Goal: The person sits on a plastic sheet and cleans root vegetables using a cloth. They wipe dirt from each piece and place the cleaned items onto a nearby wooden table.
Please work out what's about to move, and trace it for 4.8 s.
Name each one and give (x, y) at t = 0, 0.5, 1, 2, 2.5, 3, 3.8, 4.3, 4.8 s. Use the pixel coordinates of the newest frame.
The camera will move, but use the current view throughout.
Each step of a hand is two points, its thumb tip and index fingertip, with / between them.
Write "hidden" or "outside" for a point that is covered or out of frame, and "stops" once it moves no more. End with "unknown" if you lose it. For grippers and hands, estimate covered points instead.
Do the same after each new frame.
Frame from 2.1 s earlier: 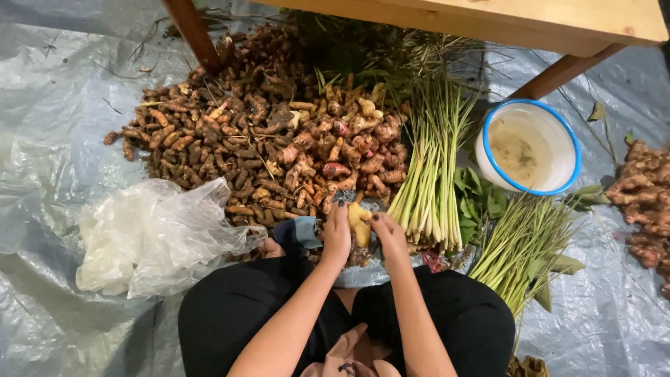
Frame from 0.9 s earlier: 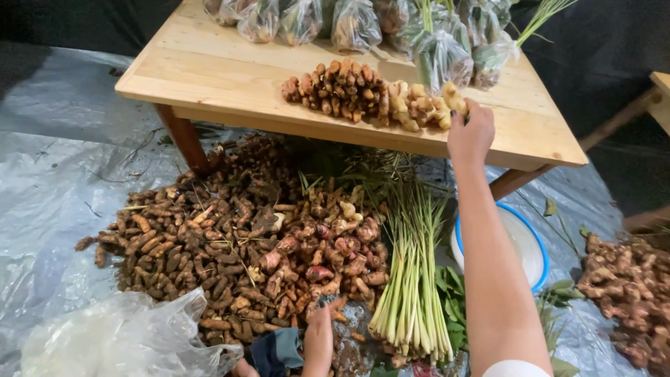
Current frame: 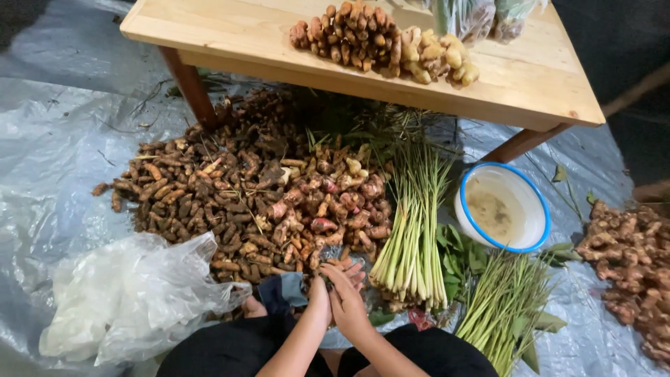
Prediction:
knobby ginger root: (356, 168) (356, 168) (356, 168) (356, 168) (356, 168) (356, 168) (361, 168) (367, 163) (357, 253)
small dark grey-blue cloth: (327, 281) (367, 271) (356, 285) (352, 292) (356, 280) (338, 293) (386, 271) (398, 264) (412, 252)
left hand: (332, 280)/(337, 262) (355, 276)/(349, 271) (347, 272)/(349, 276) (341, 291)/(350, 282) (347, 280)/(349, 277) (320, 266)/(328, 249) (363, 181)/(371, 168) (372, 163)/(373, 165) (354, 251)/(354, 246)
right hand: (347, 271)/(339, 253) (378, 270)/(386, 257) (381, 271)/(377, 268) (373, 296)/(369, 292) (349, 292)/(362, 263) (339, 301)/(332, 276) (395, 268)/(387, 258) (406, 262)/(397, 262) (413, 263)/(417, 246)

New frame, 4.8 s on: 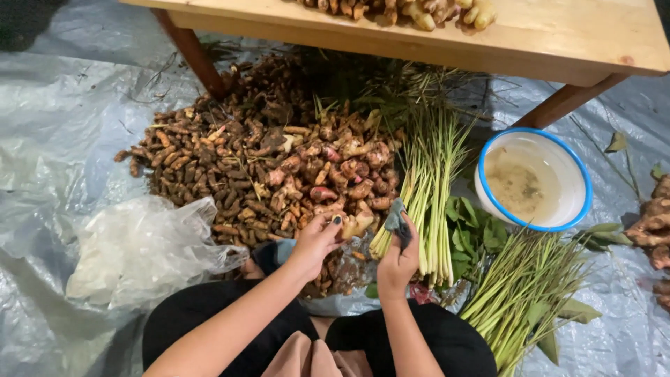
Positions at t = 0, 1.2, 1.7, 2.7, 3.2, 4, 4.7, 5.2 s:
knobby ginger root: (352, 223) (341, 231) (340, 225) (353, 245) (350, 234) stops
small dark grey-blue cloth: (397, 222) (357, 235) (373, 245) (393, 250) (378, 248) stops
left hand: (338, 219)/(341, 214) (327, 235)/(328, 229) (319, 226)/(322, 223) (338, 247)/(346, 242) (337, 244)/(343, 237) (342, 250)/(350, 237) (346, 249)/(348, 228) (347, 251)/(349, 231)
right hand: (397, 233)/(402, 216) (359, 247)/(357, 227) (372, 251)/(363, 237) (392, 246)/(379, 241) (367, 240)/(373, 226) (357, 242)/(370, 221) (364, 240)/(372, 219) (365, 240)/(373, 222)

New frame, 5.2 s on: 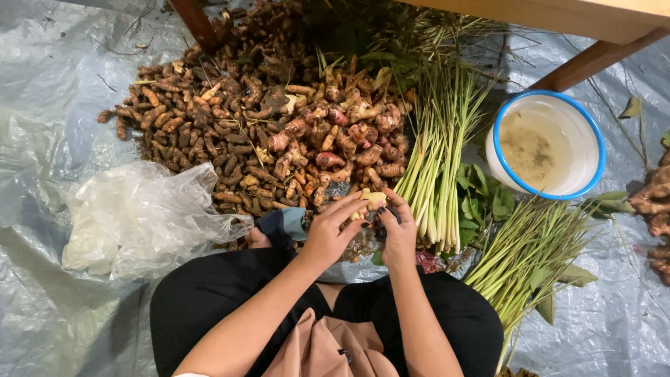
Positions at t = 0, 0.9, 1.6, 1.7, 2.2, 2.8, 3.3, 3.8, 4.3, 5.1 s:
knobby ginger root: (368, 203) (366, 206) (364, 208) (366, 208) (344, 197) (352, 199) (354, 203) (350, 206) (346, 202) (339, 196)
small dark grey-blue cloth: (390, 215) (395, 212) (396, 214) (398, 214) (395, 212) (391, 209) (381, 212) (374, 215) (360, 201) (370, 214)
left hand: (366, 219)/(368, 199) (367, 220)/(371, 211) (360, 209)/(364, 205) (359, 211)/(365, 207) (332, 201)/(346, 189) (348, 202)/(351, 188) (362, 213)/(353, 192) (359, 221)/(348, 200) (356, 212)/(364, 210) (327, 184)/(346, 184)
right hand: (382, 208)/(390, 189) (384, 206)/(385, 201) (381, 205)/(380, 205) (386, 203)/(384, 205) (379, 203)/(380, 203) (381, 201)/(376, 202) (363, 208)/(368, 202) (365, 211)/(363, 203) (362, 209)/(361, 188) (378, 216)/(370, 202)

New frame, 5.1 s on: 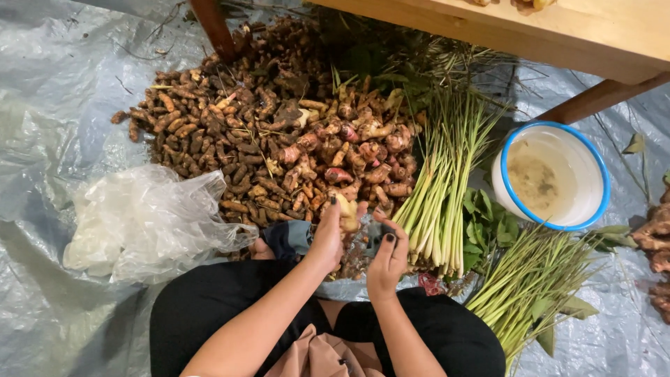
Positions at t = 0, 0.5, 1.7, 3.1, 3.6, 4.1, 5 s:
knobby ginger root: (347, 212) (369, 237) (362, 229) (349, 242) (345, 231) (341, 219) (355, 223)
small dark grey-blue cloth: (378, 232) (390, 220) (376, 223) (359, 231) (364, 229) (348, 226) (338, 231)
left hand: (336, 199)/(354, 201) (362, 224)/(370, 239) (368, 229)/(369, 232) (350, 217)/(358, 221) (343, 209)/(363, 228) (336, 205)/(342, 214) (335, 209)/(339, 199)
right hand: (386, 235)/(378, 221) (398, 213)/(396, 200) (387, 217)/(372, 217) (358, 231)/(359, 225) (364, 230)/(368, 221) (348, 245)/(341, 239) (344, 242)/(338, 224)

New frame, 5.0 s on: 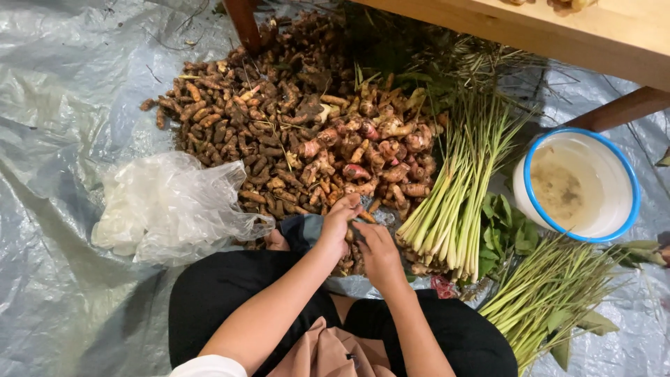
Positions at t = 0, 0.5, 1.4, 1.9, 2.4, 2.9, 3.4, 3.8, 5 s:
knobby ginger root: (373, 222) (382, 224) (386, 215) (383, 223) (386, 213) (382, 209) (377, 211) (383, 215) (402, 243)
small dark grey-blue cloth: (356, 228) (421, 223) (391, 221) (389, 241) (393, 227) (392, 224) (393, 221) (405, 209) hidden
left hand: (353, 207)/(357, 197) (386, 216)/(385, 213) (377, 223)/(377, 205) (371, 217)/(377, 207) (375, 218)/(380, 207) (373, 210)/(380, 202) (362, 210)/(369, 206) (380, 218)/(385, 212) (399, 243)/(406, 240)
right hand: (361, 239)/(356, 222) (417, 222)/(422, 217) (393, 225)/(399, 208) (394, 226)/(391, 224) (377, 223)/(386, 233) (383, 219)/(386, 223) (381, 223)/(394, 230) (420, 215)/(415, 217) (406, 225)/(400, 228)

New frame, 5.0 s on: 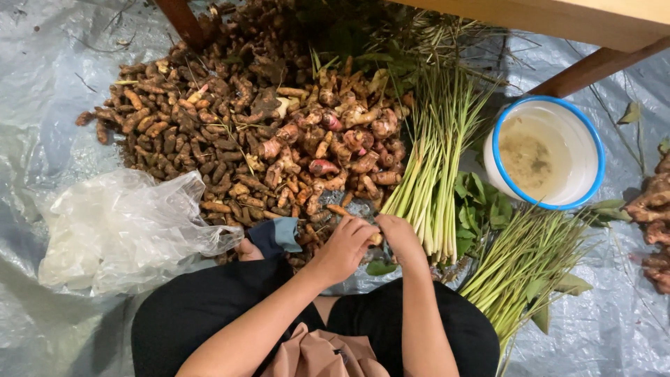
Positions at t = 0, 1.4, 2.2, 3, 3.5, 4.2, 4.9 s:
knobby ginger root: (374, 238) (354, 238) hidden hidden hidden (344, 225) (341, 225)
small dark grey-blue cloth: hidden (377, 215) (366, 217) (355, 220) (363, 215) (359, 217) (381, 212)
left hand: (370, 238)/(378, 234) (348, 208)/(355, 236) (354, 221)/(350, 227) (337, 204)/(342, 211) (367, 231)/(363, 234) (332, 191)/(349, 218) (325, 193)/(363, 208)
right hand: (379, 216)/(374, 219) (377, 211)/(378, 200) (368, 220)/(370, 223) (359, 225)/(357, 207) (371, 220)/(366, 214) (358, 222)/(356, 215) (382, 219)/(388, 215)

